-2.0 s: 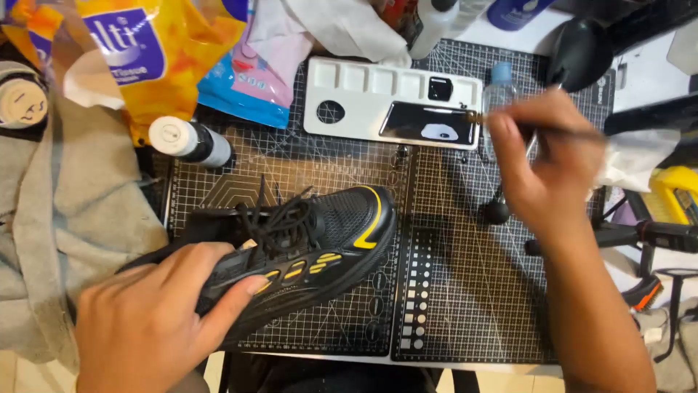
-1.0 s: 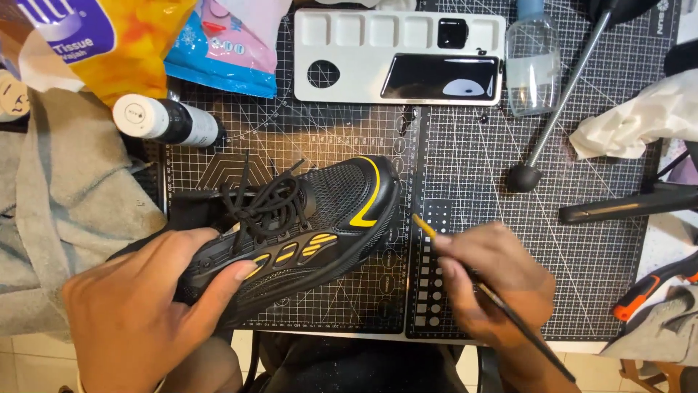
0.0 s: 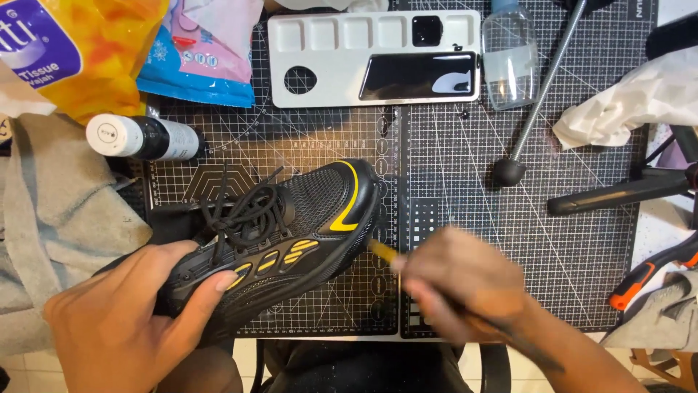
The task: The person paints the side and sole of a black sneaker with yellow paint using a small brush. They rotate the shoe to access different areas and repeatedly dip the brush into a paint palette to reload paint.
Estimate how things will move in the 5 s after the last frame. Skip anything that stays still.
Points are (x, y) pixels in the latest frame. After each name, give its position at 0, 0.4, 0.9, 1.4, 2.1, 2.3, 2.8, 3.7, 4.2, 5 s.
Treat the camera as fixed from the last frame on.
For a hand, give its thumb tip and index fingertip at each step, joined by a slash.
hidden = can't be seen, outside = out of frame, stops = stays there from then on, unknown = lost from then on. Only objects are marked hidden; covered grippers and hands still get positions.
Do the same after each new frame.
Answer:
black sneaker with yellow accents: (253, 249) (254, 247) (256, 247) (255, 249) (256, 253) (260, 253) (255, 254) (257, 251) (258, 250) (264, 278)
black paintbrush with gold ferrule: (464, 306) (476, 282) (487, 248) (498, 219) (513, 215) (506, 222) (493, 264) (467, 311) (468, 318) (584, 88)
left hand: (221, 262)/(195, 254) (222, 263)/(194, 250) (226, 265)/(196, 248) (226, 265)/(196, 259) (235, 268)/(198, 262) (240, 272)/(201, 262) (240, 274)/(199, 269) (239, 272)/(201, 269) (235, 268)/(200, 259) (241, 290)/(209, 275)
right hand: (416, 284)/(398, 282) (427, 250)/(425, 276) (433, 226)/(423, 232) (439, 202)/(431, 203) (431, 199)/(425, 200) (419, 199)/(418, 208) (411, 242)/(406, 247) (412, 278)/(393, 273) (426, 280)/(418, 308) (534, 64)/(532, 72)

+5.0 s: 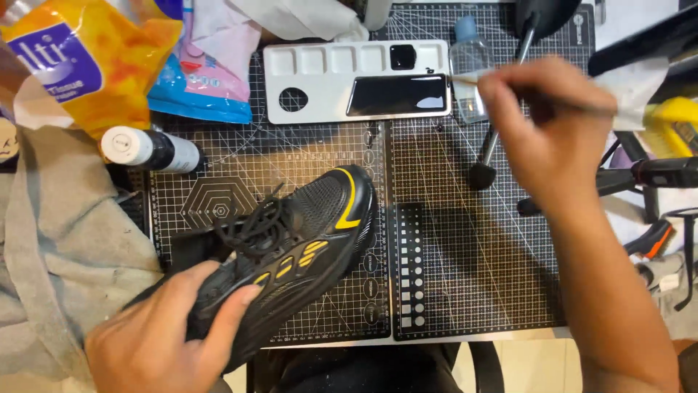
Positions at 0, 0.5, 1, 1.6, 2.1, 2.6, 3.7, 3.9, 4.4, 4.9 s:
black sneaker with yellow accents: (267, 267) (252, 247) (251, 242) (245, 243) (242, 246) (247, 250) (263, 243) (266, 244) stops
black paintbrush with gold ferrule: (529, 93) (463, 24) (493, 195) (397, 304) (352, 339) (350, 350) (410, 294) (415, 304) (432, 244) (420, 283)
left hand: (246, 278)/(217, 264) (235, 270)/(186, 259) (234, 272)/(181, 256) (240, 270)/(185, 256) (246, 270)/(190, 257) (266, 284)/(207, 265) (274, 277)/(217, 265) (277, 278)/(218, 264) (281, 280)/(219, 265) (277, 276)/(220, 255)
right hand: (489, 75)/(488, 82) (418, 35)/(421, 41) (467, 179)/(453, 185) (375, 291)/(374, 305) (326, 332)/(322, 317) (314, 338)/(311, 323) (367, 269)/(363, 261) (367, 286)/(360, 283) (391, 216)/(389, 215) (373, 269)/(369, 274)

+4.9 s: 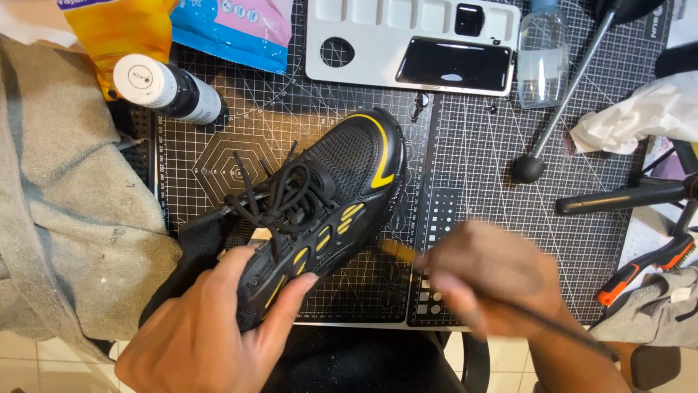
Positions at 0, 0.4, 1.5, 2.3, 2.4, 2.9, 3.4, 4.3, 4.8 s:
black sneaker with yellow accents: (302, 224) (294, 229) (291, 234) (293, 239) (293, 235) (295, 240) (292, 256) (295, 243) (296, 252)
black paintbrush with gold ferrule: (493, 300) (441, 330) (477, 317) (522, 333) (552, 215) (577, 203) outside outside outside
left hand: (306, 265)/(244, 237) (286, 258)/(224, 235) (270, 258)/(206, 236) (273, 264)/(210, 241) (270, 262)/(206, 242) (268, 290)/(214, 234) (270, 338)/(213, 329) (270, 316)/(228, 324) (278, 325)/(238, 330)
right hand: (437, 277)/(424, 278) (394, 320)/(384, 315) (437, 291)/(423, 294) (460, 294)/(442, 306) (500, 186)/(474, 188) (535, 166)/(504, 173) outside/(532, 9) outside outside

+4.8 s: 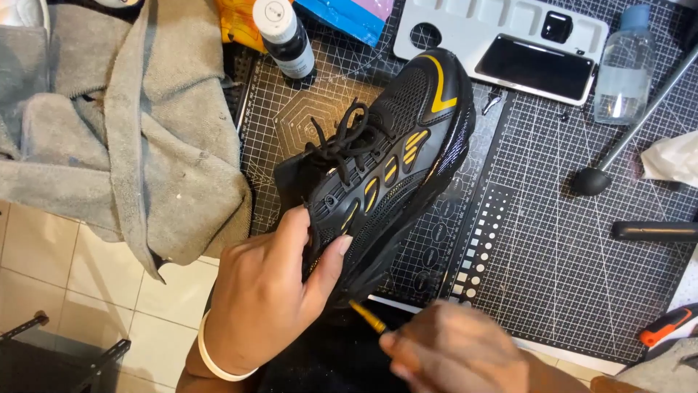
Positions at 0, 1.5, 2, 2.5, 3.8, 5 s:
black sneaker with yellow accents: (376, 180) (389, 177) (391, 179) (387, 179) (378, 188) (387, 175)
black paintbrush with gold ferrule: (431, 369) (486, 334) (560, 291) (566, 266) outside (459, 384)
left hand: (345, 242)/(311, 236) (355, 240)/(323, 239) (351, 241)/(321, 242) (348, 241)/(320, 242) (342, 255)/(312, 249) (342, 238)/(321, 217)
right hand: (384, 359)/(382, 341) (454, 316)/(460, 340) (523, 258)/(498, 272) (533, 232)/(523, 220) outside/(653, 12) (418, 372)/(407, 355)

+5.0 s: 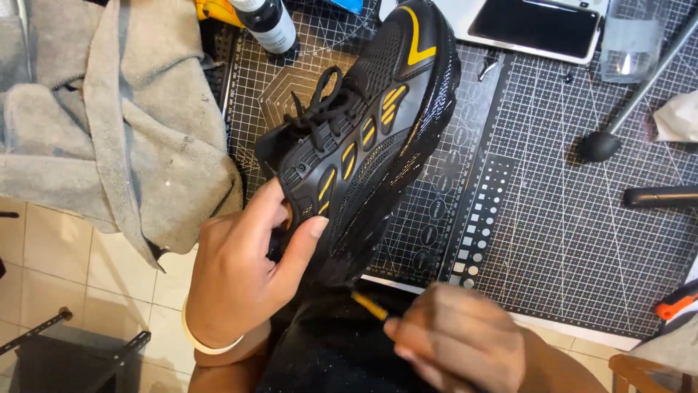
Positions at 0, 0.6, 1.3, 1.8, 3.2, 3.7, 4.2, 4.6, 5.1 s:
black sneaker with yellow accents: (360, 151) (358, 142) (360, 146) (364, 144) (364, 181) (346, 183) (345, 185) (349, 181) (361, 172)
black paintbrush with gold ferrule: (442, 362) (493, 280) (497, 301) (506, 276) outside (405, 390) (419, 382) outside (466, 341)
left hand: (316, 220)/(295, 199) (306, 218)/(290, 177) (310, 221)/(294, 191) (313, 222)/(296, 187) (338, 249)/(311, 214) (336, 252)/(307, 204) (337, 254)/(308, 204) (340, 252)/(311, 206) (340, 241)/(314, 213)
right hand: (398, 352)/(389, 335) (456, 253)/(443, 247) (453, 281)/(431, 278) (484, 246)/(467, 243) (367, 381)/(364, 361) (371, 380)/(369, 346) (384, 359)/(384, 328) (369, 386)/(367, 352) (423, 305)/(422, 345)

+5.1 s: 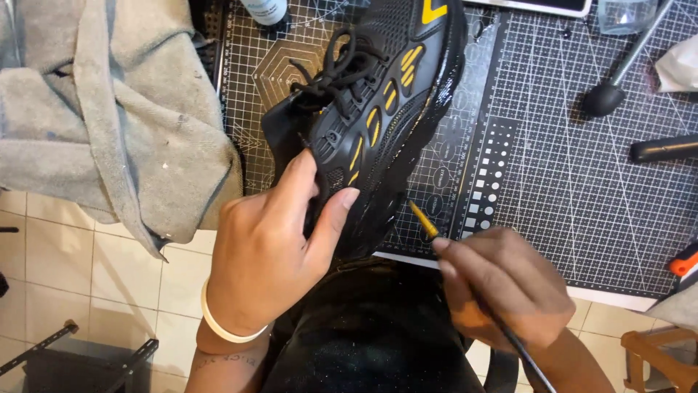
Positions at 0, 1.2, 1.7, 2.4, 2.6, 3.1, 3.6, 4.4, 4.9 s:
black sneaker with yellow accents: (369, 120) (370, 119) (370, 119) (389, 136) (384, 127) (445, 94) (525, 131) (482, 117) (477, 108)
black paintbrush with gold ferrule: (483, 300) (455, 328) (451, 311) outside outside outside (674, 374) (536, 380) (572, 357)
left hand: (349, 195)/(322, 167) (340, 189)/(318, 163) (344, 190)/(316, 177) (382, 282)/(356, 248) (397, 276)/(363, 245) (512, 207)/(446, 184) (577, 193)/(492, 210) (566, 189)/(483, 209) (564, 189)/(478, 204)
right hand: (436, 266)/(437, 308) (422, 308)/(415, 289) (420, 279)/(443, 330) outside outside outside (631, 349)/(602, 312) (522, 368)/(518, 335) (540, 356)/(535, 318)

